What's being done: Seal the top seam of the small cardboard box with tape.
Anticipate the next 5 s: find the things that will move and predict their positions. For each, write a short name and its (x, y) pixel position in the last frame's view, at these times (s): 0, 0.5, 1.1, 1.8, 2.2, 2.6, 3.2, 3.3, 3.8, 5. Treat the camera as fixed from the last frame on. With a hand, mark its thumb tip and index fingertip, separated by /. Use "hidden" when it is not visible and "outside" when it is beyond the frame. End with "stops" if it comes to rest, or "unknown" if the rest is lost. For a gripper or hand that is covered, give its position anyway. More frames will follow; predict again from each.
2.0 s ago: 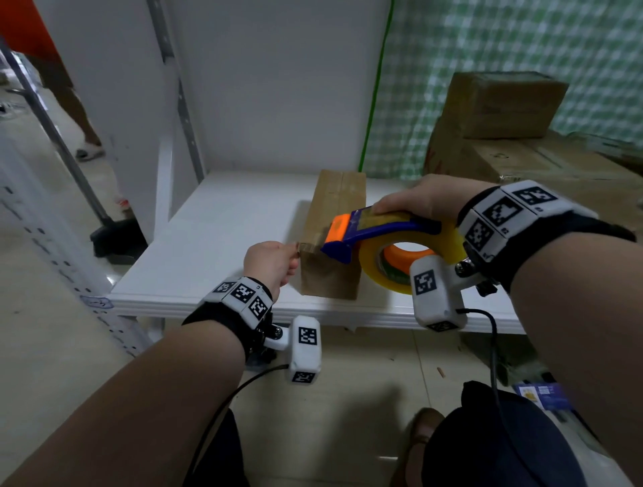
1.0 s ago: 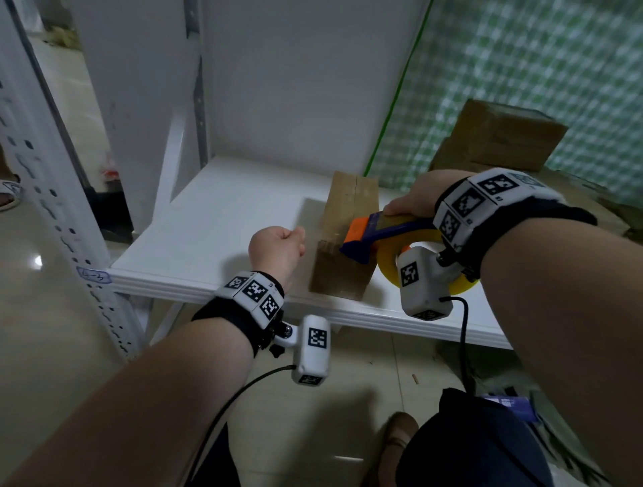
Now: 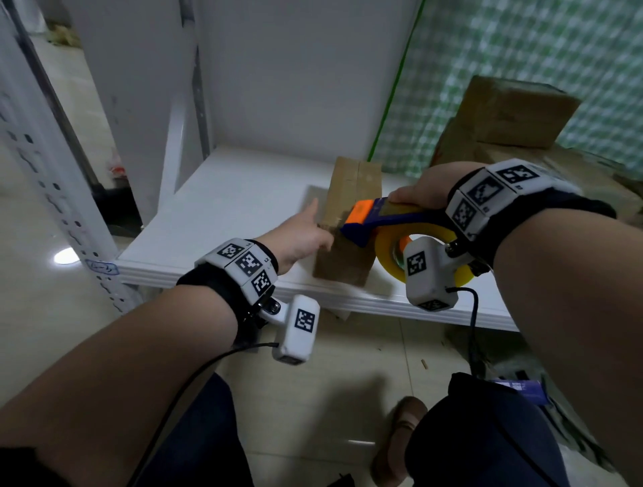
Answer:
small brown cardboard box: (350, 219) (350, 219) (350, 219) (349, 209) (354, 208) (358, 209) (360, 210) (362, 211) (363, 209) (400, 208)
blue and orange tape dispenser with tape roll: (408, 237) (445, 234) (526, 226) (491, 238) (481, 252) (507, 267) (527, 290) (526, 289) (504, 273) (470, 308)
left hand: (336, 252)/(320, 201) (337, 247)/(350, 210) (334, 246)/(346, 208) (307, 221)/(328, 201) (339, 257)/(355, 197) (332, 249)/(354, 196) (344, 225)/(347, 203) (358, 222)/(351, 206) (371, 226)/(358, 199) (386, 256)/(386, 200)
right hand: (393, 195)/(420, 201) (396, 192)/(413, 203) (415, 193)/(435, 211) (399, 204)/(417, 229) (399, 213)/(406, 243) (410, 225)/(406, 252) (416, 246)/(420, 271) (412, 244)/(417, 268) (398, 233)/(405, 256) (402, 258)/(403, 261)

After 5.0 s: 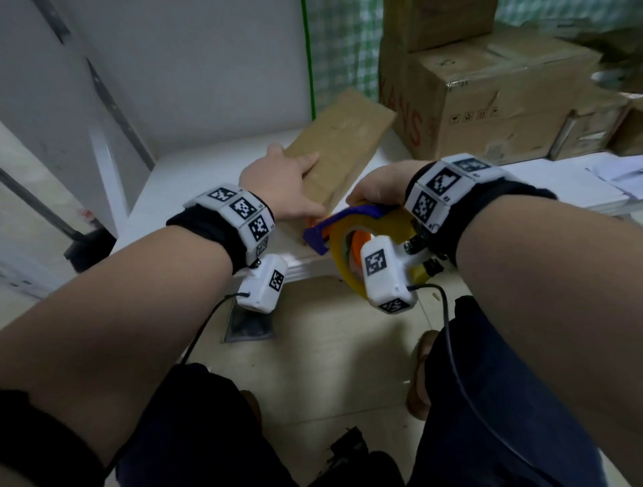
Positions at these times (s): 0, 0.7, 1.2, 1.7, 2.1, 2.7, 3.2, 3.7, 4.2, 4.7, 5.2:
small brown cardboard box: (332, 158) (292, 170) (292, 177) (293, 183) stops
blue and orange tape dispenser with tape roll: (364, 244) (371, 195) (367, 190) (352, 193) stops
left hand: (330, 211)/(317, 154) (303, 195)/(277, 154) (307, 178)/(285, 175) (300, 220)/(301, 176) (302, 207)/(298, 178) (305, 199)/(298, 176) (307, 201)/(294, 194) (295, 219)/(298, 188) (232, 214)/(279, 180) (251, 219)/(278, 179) (258, 222)/(278, 179)
right hand: (343, 209)/(349, 210) (373, 187)/(388, 194) (356, 182)/(373, 170) (325, 203)/(302, 172) (320, 208)/(300, 178) (315, 215)/(309, 189) (305, 219)/(313, 192) (299, 206)/(298, 171) (298, 191)/(297, 165) (267, 202)/(305, 189) (250, 195)/(302, 188)

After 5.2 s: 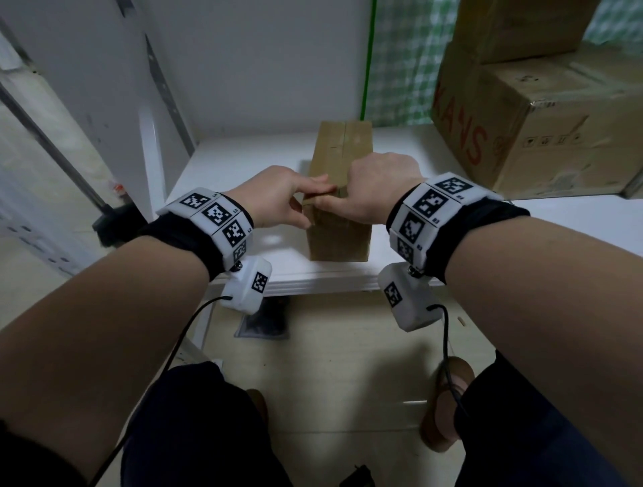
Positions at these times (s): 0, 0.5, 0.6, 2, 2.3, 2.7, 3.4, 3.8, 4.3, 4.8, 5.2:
small brown cardboard box: (341, 187) (341, 187) (341, 187) (341, 187) (341, 187) (341, 187) (341, 187) (341, 187) (341, 187) (333, 187) (315, 199)
left hand: (307, 227)/(333, 184) (317, 215)/(335, 186) (320, 212)/(334, 187) (342, 225)/(326, 195) (343, 221)/(324, 195) (375, 205)/(346, 184) (377, 212)/(355, 172) (350, 217)/(346, 170) (328, 228)/(331, 175) (348, 187)/(316, 178) (260, 221)/(261, 175)
right hand: (309, 200)/(365, 200) (309, 208)/(370, 203) (315, 215)/(374, 203) (349, 187)/(361, 183) (350, 187)/(361, 184) (361, 178)/(364, 187) (369, 177)/(363, 188) (358, 187)/(362, 177) (352, 219)/(360, 175) (372, 232)/(341, 179) (389, 195)/(380, 144)

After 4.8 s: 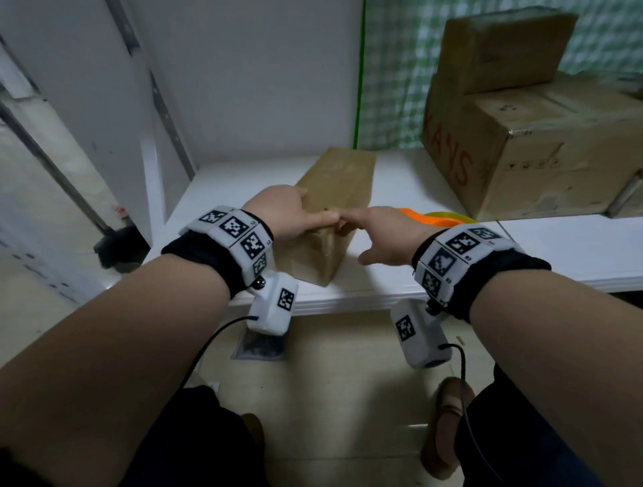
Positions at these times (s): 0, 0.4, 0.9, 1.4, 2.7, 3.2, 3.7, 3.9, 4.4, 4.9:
small brown cardboard box: (325, 212) (309, 223) (299, 225) (320, 219) (330, 221) stops
blue and orange tape dispenser with tape roll: (430, 227) (430, 227) (430, 227) (433, 243) (433, 196) (439, 205) (459, 217) (465, 229) (464, 238) (449, 233)
left hand: (339, 214)/(309, 204) (255, 246)/(257, 201) (266, 203)/(253, 205) (343, 241)/(331, 196) (313, 157)/(316, 186) (330, 157)/(332, 171) (271, 191)/(275, 193) (270, 207)/(272, 213) (283, 220)/(285, 237) (273, 224)/(274, 237)
right hand: (363, 256)/(333, 205) (379, 220)/(369, 172) (336, 211)/(338, 211) (387, 230)/(394, 227) (441, 148)/(450, 182) (437, 143)/(437, 176) (424, 149)/(427, 179) (418, 163)/(434, 186) (412, 176)/(442, 196) (397, 175)/(426, 195)

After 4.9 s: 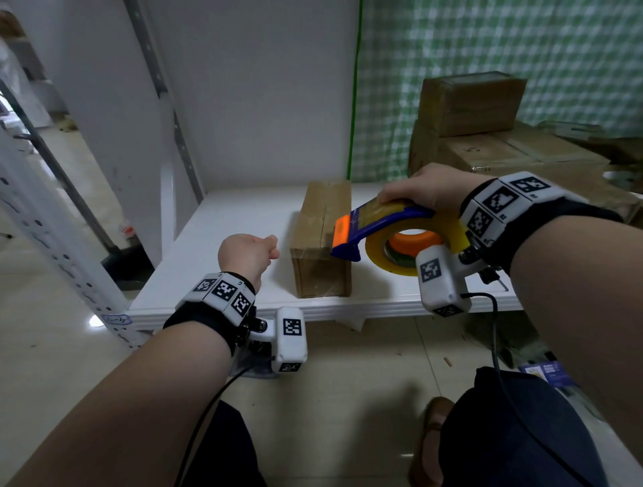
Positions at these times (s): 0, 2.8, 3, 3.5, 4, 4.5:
blue and orange tape dispenser with tape roll: (404, 234) (368, 237) (368, 241) (391, 245) (404, 246) (409, 250)
left hand: (273, 236)/(273, 247) (308, 217)/(314, 233) (311, 217)/(310, 231) (321, 218)/(316, 213) (320, 229)/(324, 222) (322, 229)/(323, 222)
right hand: (372, 196)/(396, 212) (339, 206)/(346, 205) (364, 195)/(354, 200) (371, 212)/(388, 226) (380, 211)/(399, 229) (388, 215)/(406, 238)

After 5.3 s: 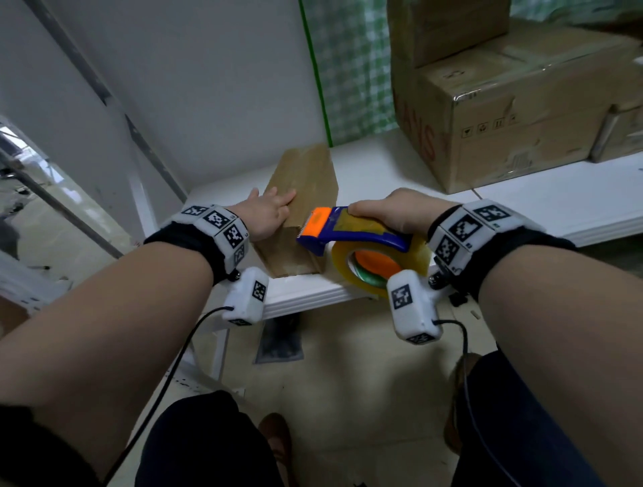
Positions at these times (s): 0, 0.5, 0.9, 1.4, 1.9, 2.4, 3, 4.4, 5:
blue and orange tape dispenser with tape roll: (368, 247) (367, 249) (389, 257) (387, 265) (348, 266) (368, 244) (376, 217) stops
left hand: (284, 206)/(285, 192) (303, 202)/(300, 190) (305, 204)/(299, 190) (310, 222)/(301, 191) (303, 239)/(299, 190) (304, 244)/(300, 187) (301, 244)/(295, 186) (283, 266)/(284, 209) (288, 254)/(283, 206)
right hand: (346, 205)/(372, 226) (344, 211)/(370, 236) (361, 217)/(383, 242) (358, 229)/(381, 252) (332, 225)/(339, 244) (350, 210)/(361, 214) (374, 200)/(397, 210) (273, 236)/(281, 217) (275, 239)/(285, 215)

